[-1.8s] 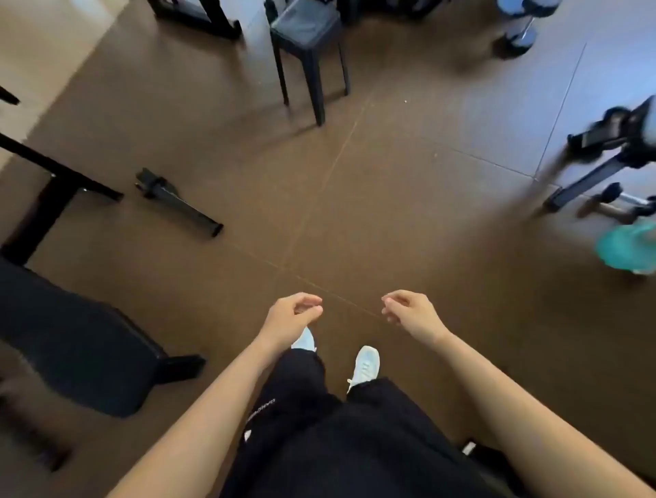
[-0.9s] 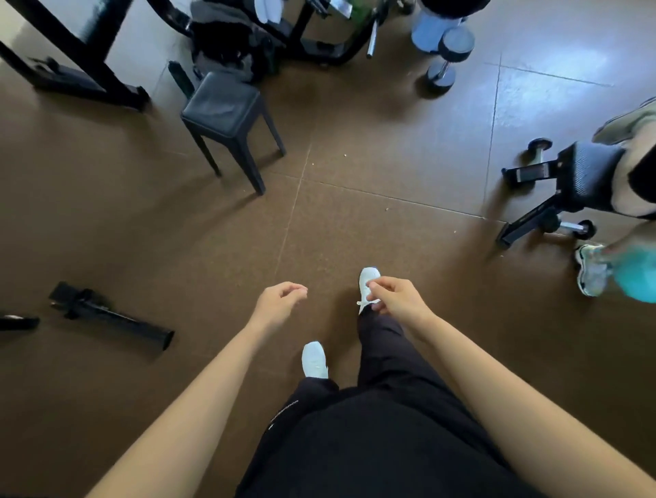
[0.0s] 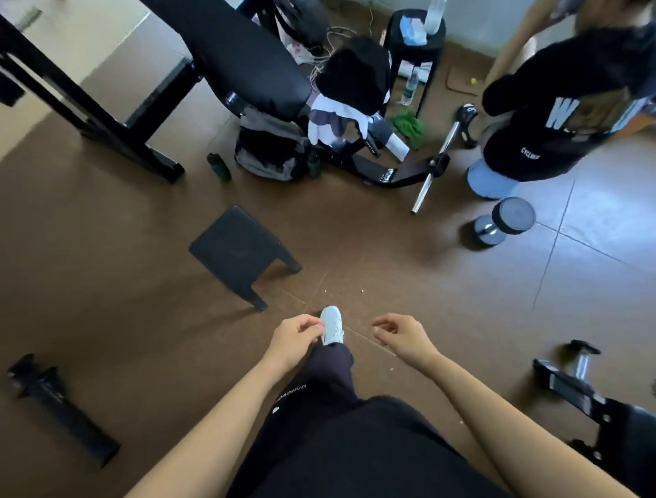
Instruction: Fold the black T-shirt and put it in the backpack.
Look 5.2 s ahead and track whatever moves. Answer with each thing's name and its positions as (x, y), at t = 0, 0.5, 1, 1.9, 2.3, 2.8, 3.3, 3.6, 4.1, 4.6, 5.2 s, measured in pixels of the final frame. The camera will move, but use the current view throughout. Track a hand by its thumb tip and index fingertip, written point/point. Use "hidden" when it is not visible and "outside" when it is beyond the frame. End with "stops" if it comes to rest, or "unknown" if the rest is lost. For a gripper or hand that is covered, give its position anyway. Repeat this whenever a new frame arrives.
black T-shirt: (355, 74) (355, 74) (352, 77) (339, 72) (293, 69) (247, 114) (218, 144) (228, 163) (236, 145) (232, 140) (241, 158)
left hand: (319, 331)/(326, 331) (320, 154)/(325, 154) (321, 57)/(326, 59) (304, 35)/(307, 42) (268, 14)/(266, 22) (210, 81)/(208, 90) (197, 91)/(200, 100) (208, 113)/(210, 112) (217, 134)/(213, 118) (198, 108)/(202, 104) (195, 128)/(200, 134)
right hand: (374, 331)/(370, 329) (363, 150)/(359, 151) (365, 47)/(367, 48) (362, 11)/(366, 7) outside (229, 32)/(237, 31) (187, 102)/(194, 98) (217, 133)/(217, 137) (221, 115)/(216, 114) (223, 123)/(226, 107) (249, 122)/(243, 127)

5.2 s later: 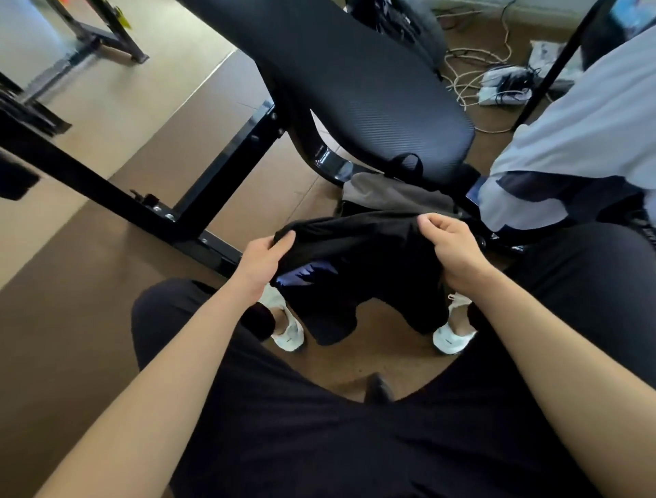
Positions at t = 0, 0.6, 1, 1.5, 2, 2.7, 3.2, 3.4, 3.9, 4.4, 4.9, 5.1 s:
black T-shirt: (361, 267) (372, 281) (396, 291) (366, 290) (341, 286) (358, 268) (377, 274) (367, 275) (342, 264) (341, 254) (347, 240) (350, 238)
left hand: (292, 234)/(300, 245) (326, 301)/(313, 300) (362, 278)/(364, 249) (330, 242)/(336, 256) (333, 239)/(329, 259) (310, 232)/(305, 224) (345, 259)/(358, 259) (309, 245)/(328, 243) (246, 202)/(263, 190) (210, 202)/(218, 206) (225, 229)/(244, 237) (220, 239)/(242, 234)
right hand: (417, 219)/(405, 234) (409, 210)/(398, 230) (369, 237)/(360, 255) (388, 249)/(389, 253) (364, 239)/(358, 248) (368, 217)/(368, 226) (362, 212)/(360, 227) (381, 244)/(380, 241) (427, 244)/(421, 237) (424, 197)/(433, 196) (383, 139)/(432, 144) (391, 139)/(419, 132)

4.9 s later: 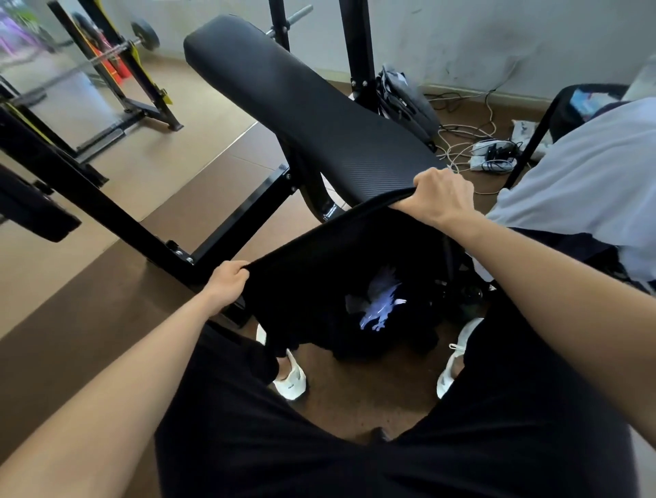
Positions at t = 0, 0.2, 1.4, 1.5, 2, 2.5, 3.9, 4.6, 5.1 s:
black T-shirt: (348, 282) (352, 281) (339, 276) (333, 276) (332, 291) (339, 278) stops
left hand: (242, 271)/(258, 278) (236, 280)/(255, 276) (222, 235)/(230, 236) (216, 233)/(227, 251) (232, 275)/(222, 270) (208, 256)/(212, 250) (241, 252)/(242, 238) (237, 234)/(235, 230) (263, 216)/(257, 229)
right hand: (379, 199)/(420, 204) (385, 199)/(408, 195) (416, 181)/(445, 202) (413, 184)/(441, 205) (411, 217)/(420, 217) (416, 193)/(427, 214) (420, 232)/(412, 216) (401, 214)/(426, 223) (405, 212)/(423, 221)

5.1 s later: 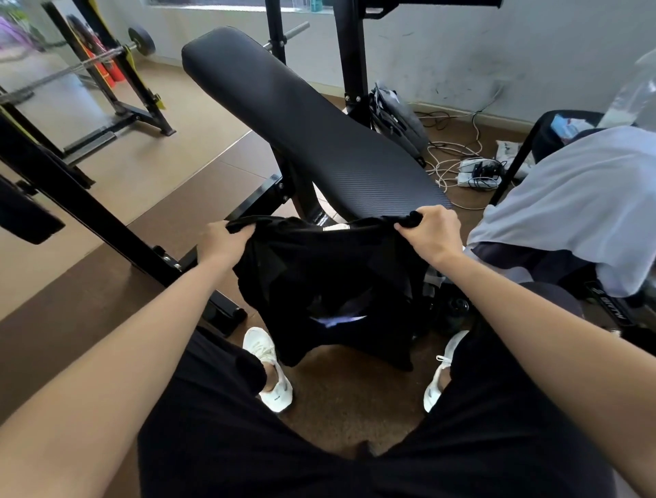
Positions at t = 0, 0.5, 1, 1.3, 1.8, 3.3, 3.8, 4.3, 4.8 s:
black T-shirt: (333, 285) (348, 291) (344, 302) (344, 319) (353, 317) (350, 277) (366, 245) (348, 280) (335, 281)
left hand: (256, 224)/(249, 236) (291, 233)/(284, 247) (336, 251)/(344, 264) (296, 271)/(317, 275) (321, 319)/(328, 292) (345, 304)/(343, 290) (341, 281)/(334, 284) (281, 288)/(290, 286) (271, 250)/(275, 235)
right hand: (396, 224)/(413, 233) (380, 218)/(394, 235) (327, 276)/(328, 255) (339, 283)/(333, 266) (348, 269)/(340, 260) (345, 197)/(339, 206) (399, 172)/(392, 173) (439, 237)/(431, 231) (397, 311)/(392, 295)

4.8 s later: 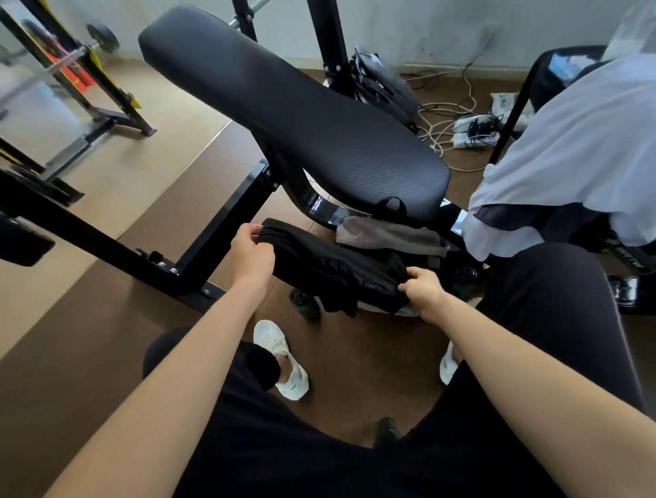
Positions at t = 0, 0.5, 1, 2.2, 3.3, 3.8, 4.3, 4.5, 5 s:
black T-shirt: (333, 267) (333, 275) (294, 291) (313, 292) (322, 303) (316, 317) (319, 300) (317, 294) (316, 290)
left hand: (261, 244)/(263, 228) (263, 238)/(275, 228) (272, 243)/(273, 255) (259, 237)/(255, 247) (285, 269)/(301, 270) (295, 281)/(310, 288) (303, 281)/(273, 260) (291, 273)/(265, 255) (297, 255)/(283, 240)
right hand: (402, 290)/(395, 274) (398, 318)/(405, 297) (360, 290)/(371, 281) (310, 247)/(309, 255) (386, 222)/(383, 227) (353, 272)/(346, 274) (363, 279)/(372, 259) (363, 271)/(357, 263) (346, 274)/(331, 296)

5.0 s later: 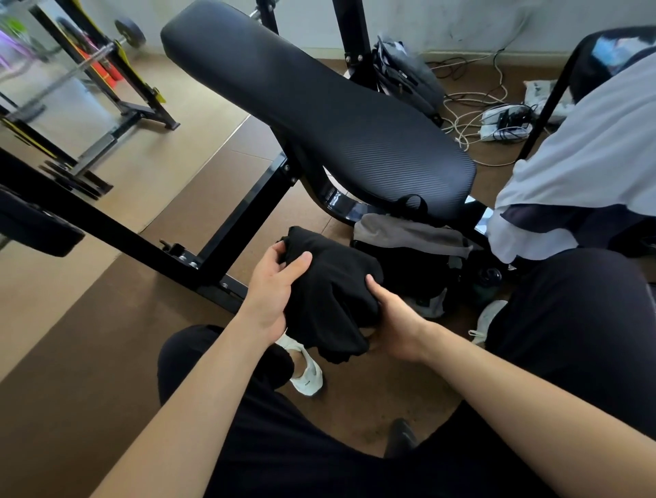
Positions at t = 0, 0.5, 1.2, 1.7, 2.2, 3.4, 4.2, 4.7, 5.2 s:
black T-shirt: (330, 293) (330, 289) (338, 302) (348, 305) (340, 300) (347, 298) (355, 304) (390, 317) (441, 283)
left hand: (311, 257)/(298, 241) (292, 265)/(263, 244) (301, 299)/(299, 286) (310, 279)/(306, 274) (313, 286)/(299, 278) (316, 282)/(319, 268) (345, 322)/(351, 278) (373, 306)/(372, 287) (395, 271)/(376, 290)
right hand: (362, 277)/(346, 299) (362, 283)/(383, 225) (374, 298)/(378, 285) (381, 269)/(383, 275) (366, 292)/(371, 273) (369, 279)/(366, 255) (374, 306)/(363, 238) (401, 326)/(387, 295) (452, 290)/(443, 274)

